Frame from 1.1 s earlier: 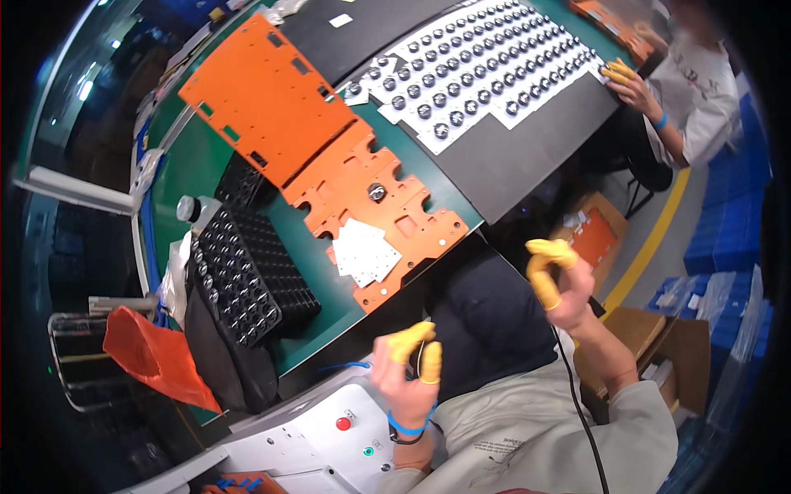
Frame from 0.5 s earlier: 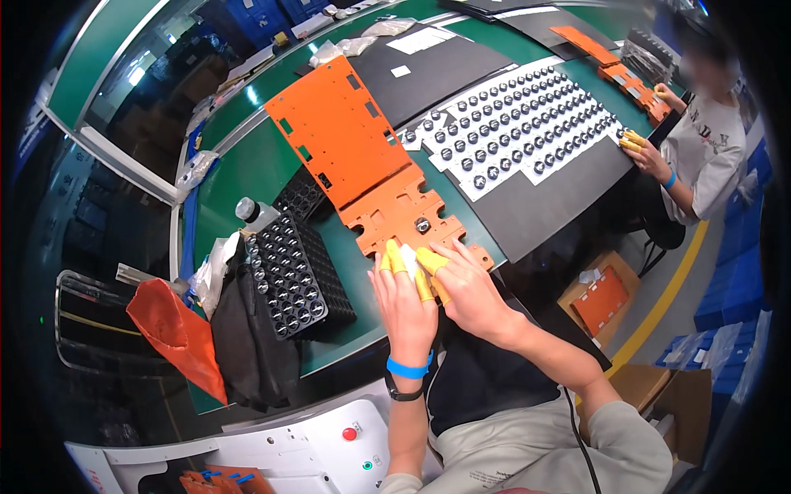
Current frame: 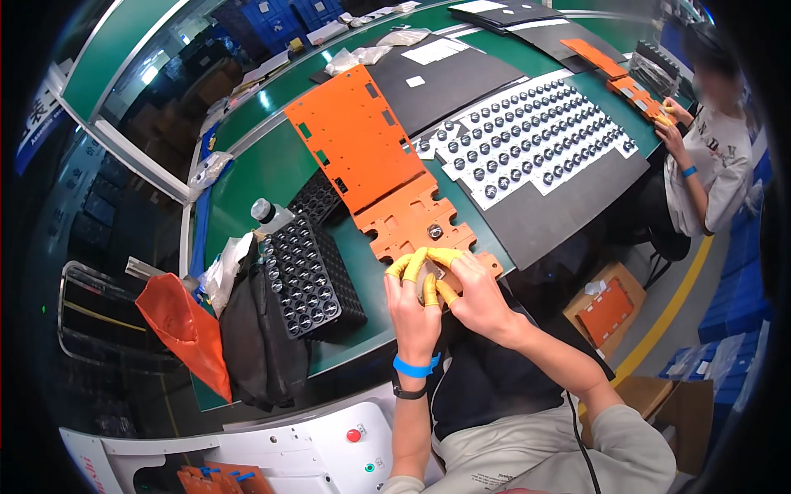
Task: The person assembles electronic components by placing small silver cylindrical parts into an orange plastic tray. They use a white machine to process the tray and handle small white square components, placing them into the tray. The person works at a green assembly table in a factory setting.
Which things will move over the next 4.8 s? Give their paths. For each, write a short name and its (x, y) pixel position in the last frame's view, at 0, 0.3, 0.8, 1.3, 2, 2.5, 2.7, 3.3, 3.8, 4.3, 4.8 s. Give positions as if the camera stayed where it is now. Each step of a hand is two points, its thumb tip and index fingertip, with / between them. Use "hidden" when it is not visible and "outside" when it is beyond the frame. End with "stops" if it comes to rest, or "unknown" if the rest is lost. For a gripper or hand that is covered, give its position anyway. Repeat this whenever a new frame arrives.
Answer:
stack of white square boards: (424, 277) (418, 275) (399, 270) (423, 282) (409, 281) (418, 307) (411, 309) (415, 326) (423, 337) (418, 319) (407, 289)
small black and silver cylindrical part: (435, 231) (435, 231) (435, 231) (435, 231) (435, 231) (438, 249) (446, 293) (440, 317) (449, 321) (444, 304) hidden
white square board: hidden hidden hidden hidden hidden hidden hidden (436, 308) (444, 314) (439, 296) (446, 199)
left hand: (426, 282)/(422, 253) (422, 274)/(417, 253) (385, 262)/(384, 241) (384, 271)/(422, 254) (388, 278)/(416, 257) (384, 295)/(431, 283) (393, 311)/(421, 281) (456, 330)/(412, 285) (471, 331)/(427, 291) (459, 310)/(423, 277) (432, 274)/(414, 255)
right hand: (447, 285)/(435, 259) (441, 286)/(434, 254) (416, 305)/(410, 258) (430, 314)/(417, 282) (435, 241)/(438, 220) (441, 257)/(443, 241) (455, 300)/(450, 279) (449, 326)/(451, 302) (455, 328)/(453, 312) (454, 322)/(462, 304) (453, 205)/(468, 210)

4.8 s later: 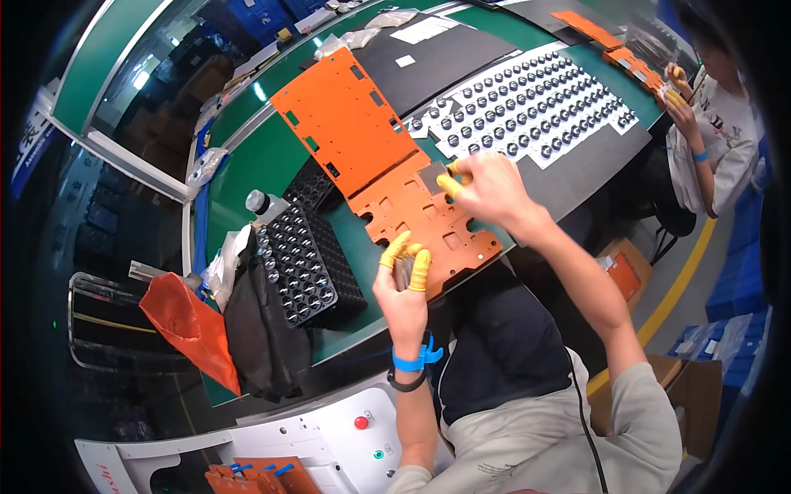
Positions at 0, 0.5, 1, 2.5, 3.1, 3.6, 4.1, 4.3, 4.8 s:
stack of white square boards: (404, 272) (409, 276) (406, 290) (393, 320) (401, 317) (388, 312) (418, 286) (420, 277) (414, 279)
white square board: hidden hidden hidden (394, 300) (397, 306) (398, 292) (427, 260) (443, 209) (447, 200)
left hand: (429, 255)/(409, 237) (431, 256)/(418, 240) (386, 283)/(403, 256) (374, 312)/(395, 289) (375, 309)/(402, 289) (386, 296)/(397, 280) (424, 269)/(425, 251) (400, 259)/(419, 240) (387, 262)/(408, 244)
right hand: (447, 183)/(463, 188) (447, 188)/(455, 179) (443, 167)/(452, 165) (403, 306)/(392, 287) (416, 313)/(404, 295) (418, 314)/(405, 283) (445, 269)/(450, 254) (453, 210)/(463, 205) (451, 194)/(477, 203)

